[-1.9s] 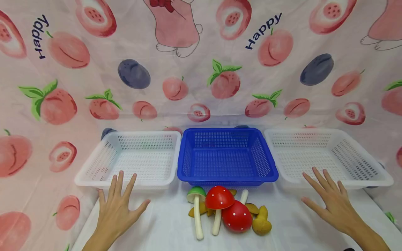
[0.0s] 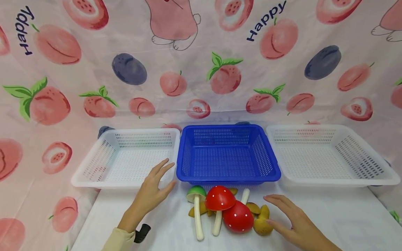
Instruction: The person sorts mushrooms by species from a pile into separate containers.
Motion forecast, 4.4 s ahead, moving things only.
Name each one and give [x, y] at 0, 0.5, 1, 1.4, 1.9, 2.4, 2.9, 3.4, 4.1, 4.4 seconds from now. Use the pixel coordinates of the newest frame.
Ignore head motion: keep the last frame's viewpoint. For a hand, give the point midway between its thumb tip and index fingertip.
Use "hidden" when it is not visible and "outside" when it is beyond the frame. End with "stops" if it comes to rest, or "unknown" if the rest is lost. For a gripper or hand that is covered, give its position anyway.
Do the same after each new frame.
red spotted mushroom with white stem: [220, 204] [220, 204] [220, 204] [219, 205] [217, 202] [226, 191] [248, 177] [271, 167] [291, 160] [300, 159]
right hand: [264, 208] [241, 206] [221, 198] [216, 198] [217, 194] [231, 183] [257, 169] [283, 159] [304, 153] [312, 152]

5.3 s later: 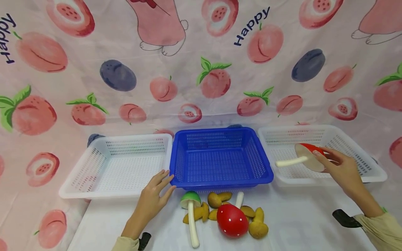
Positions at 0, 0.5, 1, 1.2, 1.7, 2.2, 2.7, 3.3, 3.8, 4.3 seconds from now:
red spotted mushroom with white stem: [305, 158] [310, 162] [311, 167] [311, 168] [313, 169] stops
right hand: [319, 152] [320, 156] [317, 161] [317, 163] [319, 163] [311, 159] [301, 164] [284, 175] [269, 184] [257, 192]

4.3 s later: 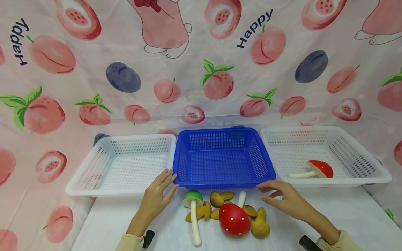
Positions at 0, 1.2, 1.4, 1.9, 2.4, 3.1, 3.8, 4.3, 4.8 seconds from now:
red spotted mushroom with white stem: [236, 217] [236, 217] [235, 217] [235, 216] [237, 212] [251, 207] [270, 192] [280, 179] [287, 165]
right hand: [259, 192] [242, 199] [242, 200] [245, 200] [252, 199] [267, 197] [287, 184] [298, 173] [306, 164]

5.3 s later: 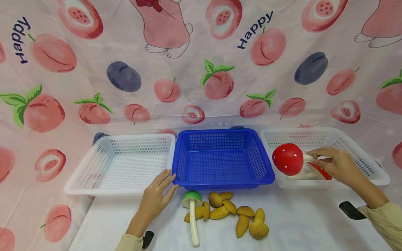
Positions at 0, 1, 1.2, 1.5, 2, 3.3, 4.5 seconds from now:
red spotted mushroom with white stem: [291, 159] [293, 157] [291, 158] [289, 161] [288, 165] [282, 156] [282, 156]
right hand: [310, 159] [312, 158] [310, 159] [308, 160] [307, 161] [295, 169] [269, 205]

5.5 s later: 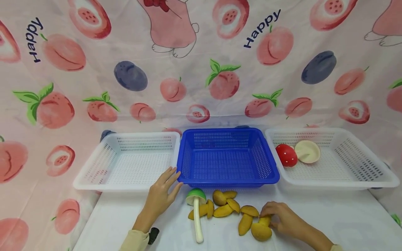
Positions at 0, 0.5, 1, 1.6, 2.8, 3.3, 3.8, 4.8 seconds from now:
plump yellow mushroom: [262, 227] [267, 225] [268, 210] [272, 192] [261, 170] [255, 167] [248, 167] [238, 172]
right hand: [264, 220] [270, 218] [272, 206] [277, 190] [267, 172] [261, 168] [254, 169] [244, 173]

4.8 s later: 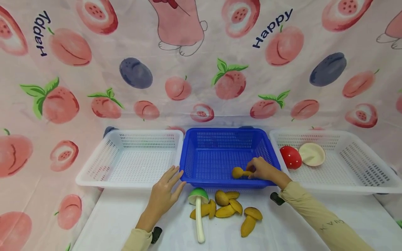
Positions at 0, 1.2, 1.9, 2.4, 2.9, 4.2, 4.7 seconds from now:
yellow mushroom with brownish cap: [250, 221] [250, 221] [250, 221] [250, 221] [250, 221] [251, 219] [253, 211]
right hand: [247, 174] [256, 169] [259, 182] [258, 193] [254, 211] [250, 213] [253, 205]

